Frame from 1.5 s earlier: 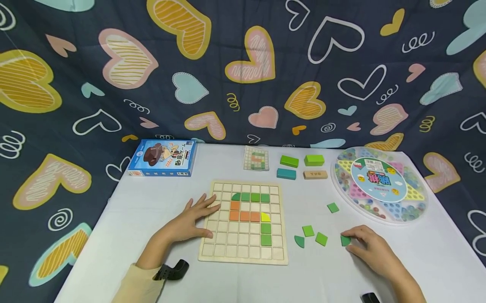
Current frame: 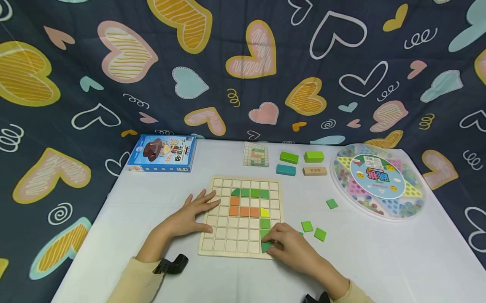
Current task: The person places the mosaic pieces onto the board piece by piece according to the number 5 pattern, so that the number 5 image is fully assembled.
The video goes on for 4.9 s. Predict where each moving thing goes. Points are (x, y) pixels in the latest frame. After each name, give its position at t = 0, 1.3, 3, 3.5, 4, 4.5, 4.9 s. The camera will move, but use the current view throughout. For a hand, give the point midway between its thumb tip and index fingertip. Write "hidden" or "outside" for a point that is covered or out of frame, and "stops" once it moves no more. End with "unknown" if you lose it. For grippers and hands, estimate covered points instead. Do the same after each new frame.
light green square tile: (307, 226) (307, 227) (255, 247) stops
light green square tile: (320, 235) (320, 235) (320, 235) (320, 235) (322, 236) (304, 236) (268, 242)
right hand: (261, 247) (305, 229) (255, 246) (302, 232) (318, 236) (300, 236) (264, 243)

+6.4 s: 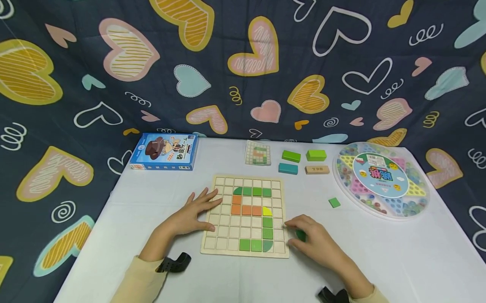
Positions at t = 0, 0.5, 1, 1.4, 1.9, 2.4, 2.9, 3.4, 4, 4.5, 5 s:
dark green quarter-circle tile: (301, 235) (301, 234) (282, 230) (246, 241) (233, 243) stops
medium green square tile: (334, 202) (334, 202) (334, 202) (334, 202) (334, 202) (334, 202) (334, 202) (334, 203) (333, 204) (312, 208) hidden
right hand: (282, 233) (297, 235) (278, 233) (242, 242) (229, 245) (229, 245) (240, 236) (309, 211) (331, 203) (309, 210) unknown

